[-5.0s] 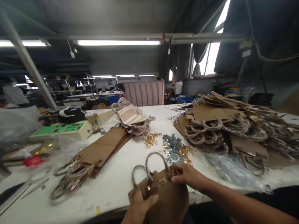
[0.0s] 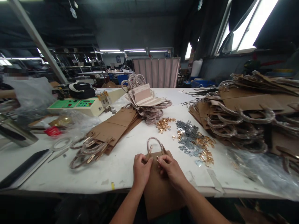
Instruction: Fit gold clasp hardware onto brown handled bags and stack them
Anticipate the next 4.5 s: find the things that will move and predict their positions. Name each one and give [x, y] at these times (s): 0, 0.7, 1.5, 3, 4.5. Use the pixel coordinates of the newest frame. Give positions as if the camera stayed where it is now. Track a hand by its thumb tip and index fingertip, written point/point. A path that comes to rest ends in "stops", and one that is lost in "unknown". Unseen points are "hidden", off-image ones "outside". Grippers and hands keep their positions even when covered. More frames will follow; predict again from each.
gold clasp fitting: [158, 159] [159, 160] [147, 163] [145, 161] hidden
left hand: [150, 157]/[146, 162] [143, 161]/[143, 158] [143, 164]/[144, 162] [145, 160]/[143, 159] [166, 158]/[165, 159]
right hand: [159, 158]/[159, 163] [160, 162]/[159, 159] [148, 165]/[149, 167] [147, 162]/[145, 163] [224, 169]/[225, 169]

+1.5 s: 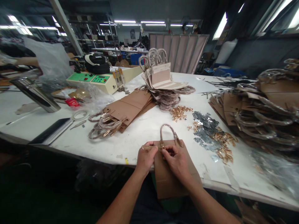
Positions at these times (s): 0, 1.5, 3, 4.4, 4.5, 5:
brown handled bag panel with straps: [172, 173] [172, 169] [177, 167] [175, 171] [176, 172] [179, 171]
gold clasp fitting: hidden hidden [242, 166] [179, 153] [178, 153] [189, 144]
left hand: [157, 147]/[158, 145] [159, 143]/[156, 142] [181, 146]/[180, 146] [195, 141]/[189, 139] [198, 140]/[191, 138] [178, 146]/[176, 142]
right hand: [163, 149]/[163, 150] [162, 146]/[160, 147] [245, 169]/[246, 169] [181, 157]/[177, 154] [181, 159]/[176, 155] [189, 145]/[188, 143]

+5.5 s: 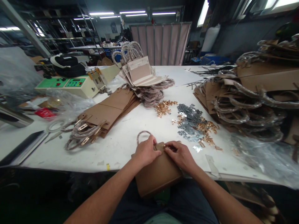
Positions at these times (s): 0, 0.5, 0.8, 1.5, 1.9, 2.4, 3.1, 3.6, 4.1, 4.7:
brown handled bag panel with straps: [157, 171] [157, 170] [158, 171] [159, 168] [159, 163] [155, 160] [152, 165] [154, 168] stops
gold clasp plate: hidden hidden hidden hidden hidden [172, 122] [165, 139] [157, 157] [158, 161] [158, 158]
left hand: [159, 152]/[156, 144] [159, 148]/[157, 145] [158, 146]/[156, 145] [162, 147]/[159, 147] [161, 142]/[159, 143] [161, 158]/[165, 158] [155, 153]/[158, 149] [158, 159]/[158, 152] [160, 163]/[160, 159] [159, 161]/[160, 155]
right hand: [167, 149]/[165, 147] [165, 149]/[163, 147] [166, 150]/[165, 150] [170, 148]/[166, 141] [168, 146]/[174, 147] [172, 123]/[170, 120] [156, 159]/[149, 148] [160, 159]/[157, 156] [159, 163]/[161, 165] [159, 161]/[160, 157]

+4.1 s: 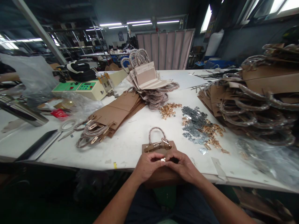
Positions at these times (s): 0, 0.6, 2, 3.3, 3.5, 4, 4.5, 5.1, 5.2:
gold clasp plate: [164, 160] [163, 157] [164, 154] [162, 146] [161, 147] stops
left hand: [166, 162]/[166, 158] [165, 159]/[166, 154] [150, 148]/[148, 147] [150, 146]/[152, 145] stops
right hand: [165, 162]/[167, 163] [165, 159]/[165, 156] [162, 157]/[162, 154] [163, 149]/[159, 147] [162, 149]/[159, 148] [163, 149]/[160, 150] [163, 149]/[161, 151] [162, 151]/[159, 151] [161, 151]/[160, 150]

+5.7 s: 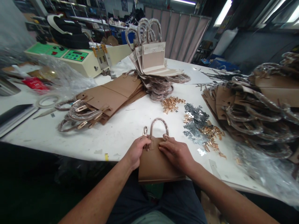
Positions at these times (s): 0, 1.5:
brown handled bag panel with straps: [160, 162] [208, 169]
left hand: [153, 141]/[153, 140] [238, 166]/[205, 126]
right hand: [162, 148]/[160, 148] [199, 194]/[193, 148]

